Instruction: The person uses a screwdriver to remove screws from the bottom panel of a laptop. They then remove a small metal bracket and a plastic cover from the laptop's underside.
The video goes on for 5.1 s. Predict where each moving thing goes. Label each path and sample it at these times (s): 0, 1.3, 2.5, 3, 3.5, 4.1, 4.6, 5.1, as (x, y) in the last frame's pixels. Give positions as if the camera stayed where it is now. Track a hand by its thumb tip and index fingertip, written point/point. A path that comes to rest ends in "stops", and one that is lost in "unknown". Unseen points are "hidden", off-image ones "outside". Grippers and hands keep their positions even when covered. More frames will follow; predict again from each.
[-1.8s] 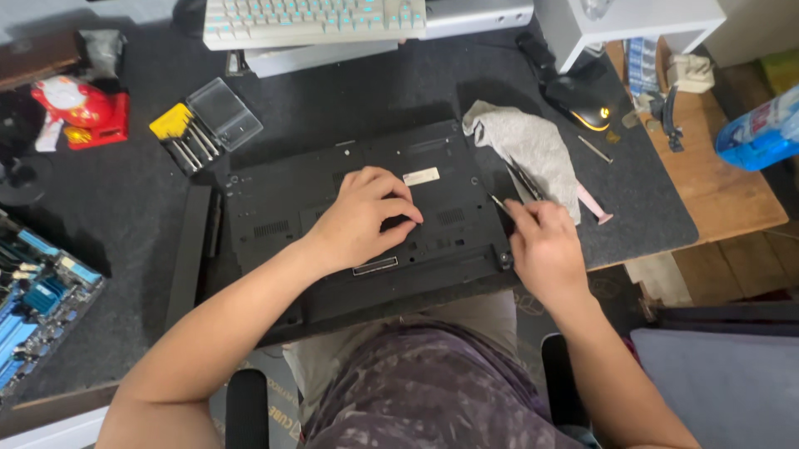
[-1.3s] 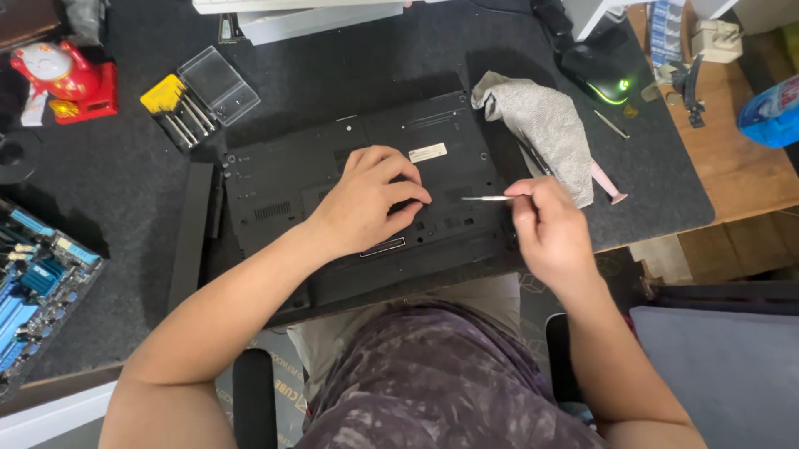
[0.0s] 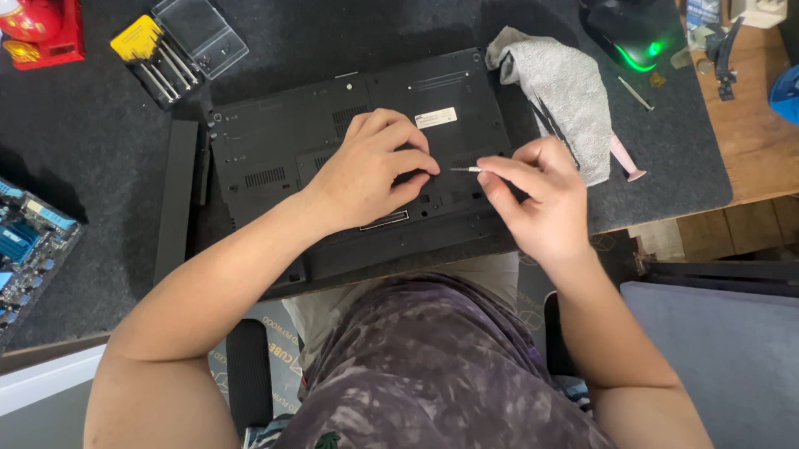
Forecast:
thin silver precision screwdriver: (477, 170) (444, 163) hidden hidden hidden hidden hidden hidden
left hand: (424, 177)/(428, 173) (410, 160)/(433, 167) (409, 160)/(431, 169) (408, 156)/(425, 168) stops
right hand: (485, 169)/(481, 165) (461, 154)/(455, 163) (445, 145)/(469, 164) (431, 157)/(451, 161) (426, 170)/(465, 159) (456, 143)/(421, 142) (426, 170)/(453, 145) (447, 152)/(428, 137)

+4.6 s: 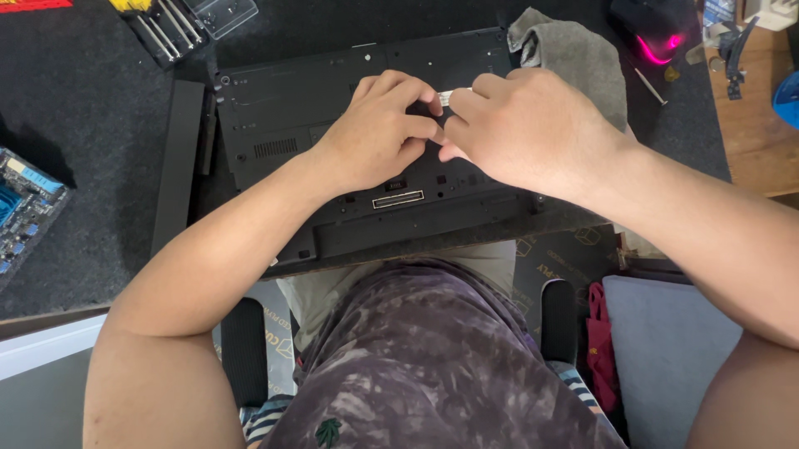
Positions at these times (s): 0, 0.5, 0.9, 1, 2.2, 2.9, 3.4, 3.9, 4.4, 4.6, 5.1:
thin silver precision screwdriver: hidden hidden hidden hidden hidden hidden (488, 129) (511, 137) (491, 143) (501, 150) (532, 153)
left hand: (425, 135)/(441, 146) (423, 130)/(451, 145) (423, 130)/(453, 145) (426, 134)/(440, 148) (425, 133)/(442, 146) (427, 132)/(447, 144) (426, 131)/(452, 137) (425, 126)/(451, 130) (424, 132)/(450, 143) (427, 132)/(442, 138) (421, 126)/(435, 154)
right hand: (445, 149)/(477, 125) (469, 132)/(451, 115) (459, 139)/(465, 125) (448, 138)/(481, 133) (446, 150)/(491, 135) (448, 156)/(492, 135) (478, 115)/(530, 130) (492, 136)/(516, 135) (470, 142)/(498, 144) (484, 146)/(501, 149) (537, 147)/(543, 154)

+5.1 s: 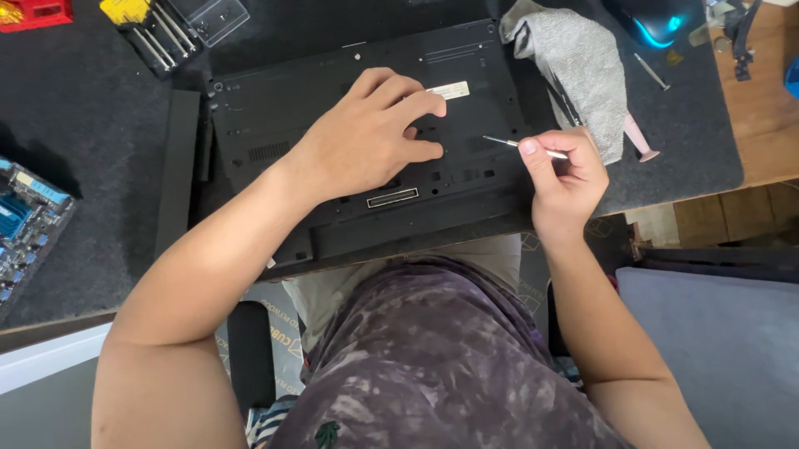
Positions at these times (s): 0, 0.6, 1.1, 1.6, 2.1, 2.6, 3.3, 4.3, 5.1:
thin silver precision screwdriver: (524, 146) (553, 127) (544, 132) (559, 114) (545, 131) (532, 147) hidden hidden hidden
silver precision screwdriver: (650, 71) (650, 71) (650, 71) (650, 71) (650, 71) (657, 66) (532, 119) (460, 136) hidden
left hand: (408, 124)/(425, 151) (405, 139)/(437, 129) (415, 155)/(446, 139) (317, 121)/(319, 106) (269, 202)/(281, 191) (251, 194)/(266, 192) (250, 193)/(266, 192) (249, 193)/(261, 189) (247, 193)/(259, 188)
right hand: (528, 139)/(536, 147) (557, 129)/(562, 125) (546, 133)/(551, 131) (553, 129)/(566, 118) (580, 115)/(591, 113) (660, 83)/(659, 85) (548, 120)/(537, 108) (471, 131)/(469, 137) (441, 146)/(464, 128)

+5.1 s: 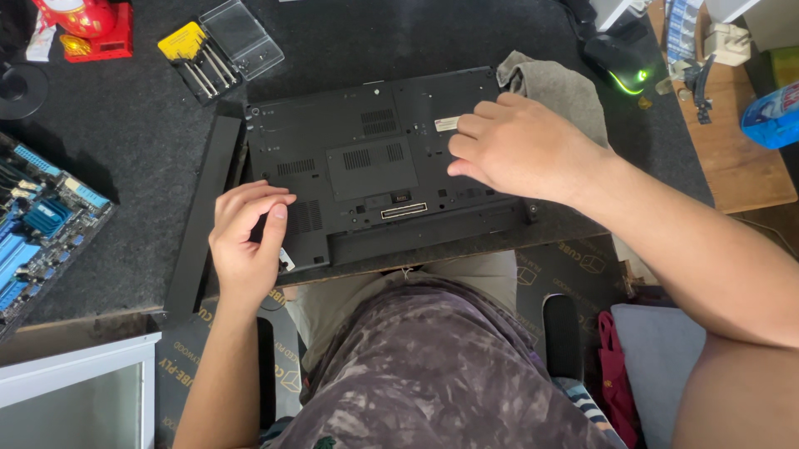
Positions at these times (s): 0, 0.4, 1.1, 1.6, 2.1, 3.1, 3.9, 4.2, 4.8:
left hand: (281, 202)/(292, 198) (281, 202)/(292, 198) (284, 202)/(295, 199) (284, 203)/(294, 199) (428, 207)/(429, 167) (441, 220)/(458, 167) (444, 223)/(444, 140) (449, 227)/(435, 144) (441, 224)/(446, 155)
right hand: (451, 168)/(471, 154) (454, 154)/(482, 157) (453, 159)/(471, 155) (454, 163)/(463, 157) (448, 167)/(457, 154) (444, 159)/(461, 150) (456, 157)/(461, 162) (427, 160)/(432, 163) (447, 126)/(451, 130)

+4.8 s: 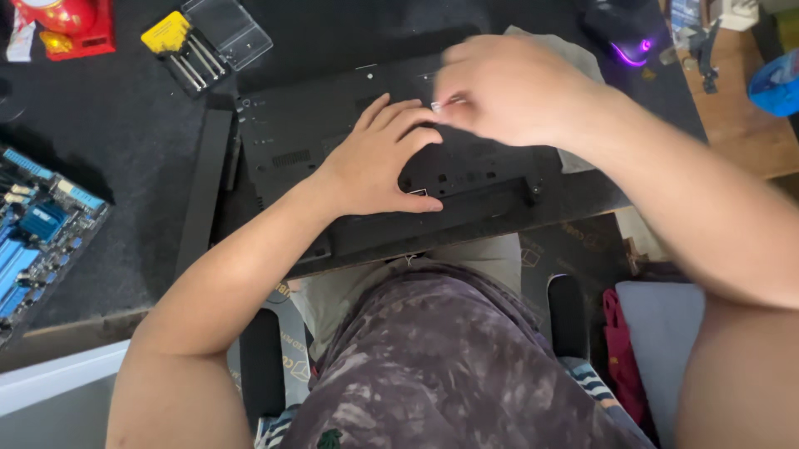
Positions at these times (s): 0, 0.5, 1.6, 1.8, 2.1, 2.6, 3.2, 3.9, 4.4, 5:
silver precision screwdriver: (454, 101) (471, 137) hidden hidden hidden hidden hidden (526, 117) (510, 115) (465, 51)
small black vented laptop cover: hidden hidden hidden hidden hidden hidden hidden (490, 129) (492, 124) (389, 61)
left hand: (439, 208)/(441, 137) (442, 203)/(448, 147) (383, 70)/(421, 83) (380, 69)/(421, 85) (378, 71)/(418, 84) (378, 70)/(418, 88) (374, 70)/(416, 90) (387, 48)/(436, 67) (420, 43)/(451, 57) (376, 47)/(383, 30)
right hand: (440, 106)/(445, 111) (463, 143)/(466, 145) (463, 145)/(454, 130) (455, 144)/(470, 145) (459, 144)/(467, 141) (447, 138)/(481, 145) (449, 138)/(473, 137) (510, 123)/(515, 118) (504, 131)/(500, 126) (390, 56)/(401, 57)

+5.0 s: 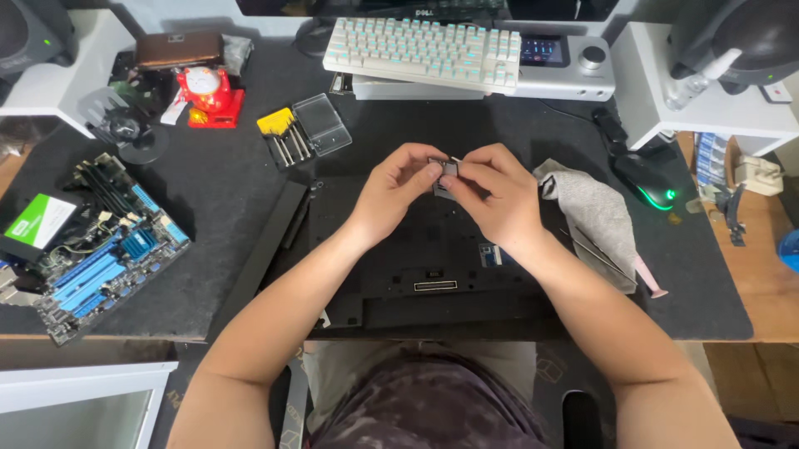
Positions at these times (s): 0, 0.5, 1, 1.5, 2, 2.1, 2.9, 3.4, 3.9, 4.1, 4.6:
silver precision screwdriver: (507, 181) (481, 136) (469, 186) (468, 206) (469, 207) (470, 208) (463, 209) (469, 205) (470, 199) (463, 194) (463, 196)
small black vented laptop cover: (446, 178) (409, 188) (396, 192) (420, 222) (412, 215) (413, 213) (420, 216) (422, 215) stops
left hand: (437, 167)/(445, 155) (407, 165)/(416, 161) (400, 168)/(409, 187) (420, 211)/(431, 226) (413, 195)/(422, 215) (414, 195)/(420, 214) (421, 200)/(429, 215) stops
right hand: (447, 175)/(456, 177) (481, 158)/(464, 154) (456, 185)/(444, 182) (453, 208)/(450, 197) (454, 209)/(449, 199) (453, 210)/(448, 199) (446, 210)/(443, 212) (449, 207)/(445, 209) (453, 202)/(451, 199) (453, 198)/(450, 196) (456, 191)/(455, 207)

